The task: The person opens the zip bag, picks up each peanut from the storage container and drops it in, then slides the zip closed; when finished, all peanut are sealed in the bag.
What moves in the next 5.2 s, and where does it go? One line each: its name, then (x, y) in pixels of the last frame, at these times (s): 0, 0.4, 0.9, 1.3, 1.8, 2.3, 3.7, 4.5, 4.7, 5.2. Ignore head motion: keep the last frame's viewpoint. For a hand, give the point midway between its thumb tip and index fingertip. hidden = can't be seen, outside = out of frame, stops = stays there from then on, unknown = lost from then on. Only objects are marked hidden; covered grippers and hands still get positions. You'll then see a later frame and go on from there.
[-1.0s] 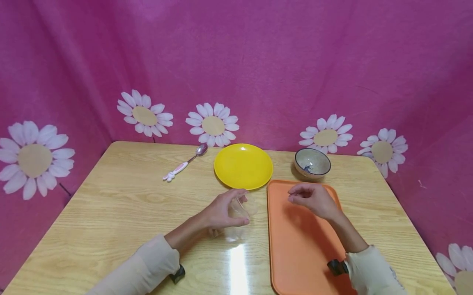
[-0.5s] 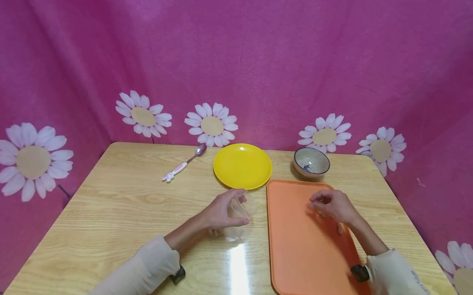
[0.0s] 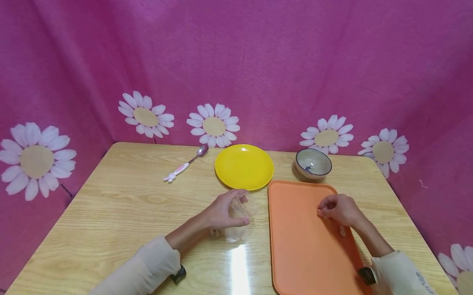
peanut in shell: (319, 213) (318, 210) (293, 196) (263, 198) hidden hidden hidden hidden hidden hidden
peanut in shell: hidden hidden hidden (330, 200) (330, 200) hidden (325, 197) (276, 195) (263, 198) hidden
right hand: (318, 208) (316, 206) (292, 196) (269, 195) (260, 203) (295, 195) (321, 195) (278, 194) (268, 196) (262, 199)

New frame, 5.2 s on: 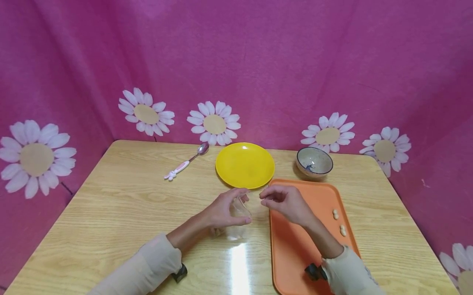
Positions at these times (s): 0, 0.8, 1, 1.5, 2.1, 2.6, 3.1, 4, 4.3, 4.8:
peanut in shell: (336, 214) (335, 214) (335, 214) (335, 214) (333, 208) (304, 199) (264, 201) hidden hidden hidden
right hand: (263, 197) (312, 200) (323, 203) (331, 210) (329, 204) (303, 195) (270, 196) (284, 192) (305, 203) (331, 219)

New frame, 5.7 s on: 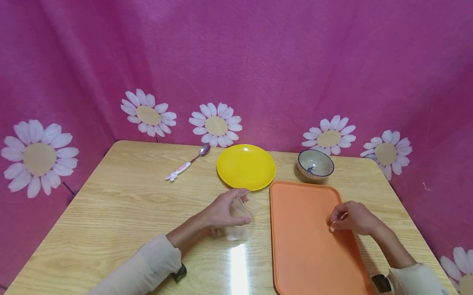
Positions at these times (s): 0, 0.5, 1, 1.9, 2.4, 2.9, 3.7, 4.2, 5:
clear zip bag: (236, 221) (236, 221) (236, 222) (238, 222) (234, 219) (241, 221) (244, 216) stops
peanut in shell: (333, 228) (296, 202) (266, 200) hidden hidden hidden hidden hidden hidden
left hand: (253, 203) (253, 202) (253, 203) (253, 200) (241, 196) (233, 194) (236, 192) (239, 192) (246, 194)
right hand: (330, 221) (299, 199) (271, 196) (253, 210) (253, 210) (260, 202) (262, 195) (261, 194) (254, 196)

